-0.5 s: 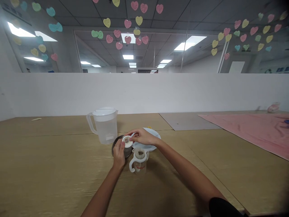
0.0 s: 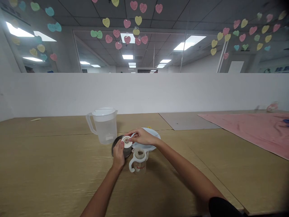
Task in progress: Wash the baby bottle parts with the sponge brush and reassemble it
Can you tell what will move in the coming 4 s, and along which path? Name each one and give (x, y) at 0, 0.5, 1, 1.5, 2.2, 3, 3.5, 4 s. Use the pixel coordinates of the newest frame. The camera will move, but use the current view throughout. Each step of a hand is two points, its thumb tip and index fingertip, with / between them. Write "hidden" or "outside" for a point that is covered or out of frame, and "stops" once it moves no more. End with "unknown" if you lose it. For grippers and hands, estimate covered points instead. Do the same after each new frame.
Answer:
white bottle collar with nipple and straw: (127, 141) (128, 141) (130, 141) (130, 139) (131, 140) (130, 138) (130, 138) (132, 137)
clear dome bottle cap: hidden hidden hidden hidden (125, 142) (125, 141) (125, 141) (129, 137)

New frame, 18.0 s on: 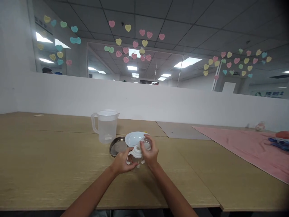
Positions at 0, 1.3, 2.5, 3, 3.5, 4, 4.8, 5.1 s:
clear baby bottle with white handles: (135, 159) (133, 157) (131, 155) (134, 154) stops
white bottle collar with nipple and straw: (137, 150) (135, 148) (134, 145) (150, 135) (161, 133) (156, 133) (148, 138) (148, 138)
left hand: (137, 163)/(135, 150) (135, 161)/(131, 146) (134, 158)/(131, 149) stops
right hand: (143, 143)/(146, 137) (134, 150)/(136, 147) (135, 148)/(135, 142) (148, 140)/(154, 134) (157, 136)/(166, 134) (153, 136)/(160, 133) (144, 140)/(147, 138) (146, 140)/(148, 135)

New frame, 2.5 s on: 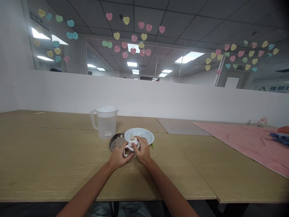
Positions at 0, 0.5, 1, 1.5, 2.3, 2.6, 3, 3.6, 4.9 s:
white bottle collar with nipple and straw: (133, 141) (149, 130) (160, 129) (155, 128) (147, 134) (147, 134) (147, 136) (147, 136) (152, 135)
right hand: (134, 143)/(134, 138) (146, 136)/(153, 130) (156, 132)/(164, 129) (152, 132)/(159, 129) (143, 136)/(146, 134) (145, 135)/(147, 131) (145, 136)/(148, 134) (146, 137)/(148, 133) (150, 141)/(142, 137)

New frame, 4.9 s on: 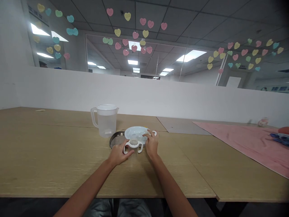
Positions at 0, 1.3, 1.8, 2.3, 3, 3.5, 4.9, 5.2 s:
white bottle collar with nipple and straw: (153, 134) (149, 135) (147, 138) stops
translucent plastic pitcher with lid: (107, 120) (107, 120) (105, 119) (102, 117) (116, 119) (117, 122) (94, 120) (95, 121)
right hand: (150, 140)/(142, 136) (146, 137)/(144, 136) (149, 135)/(149, 133) (156, 136)/(155, 136) (156, 137)/(154, 137) (157, 136)/(153, 138) (154, 140)/(152, 141) (154, 142)/(153, 141)

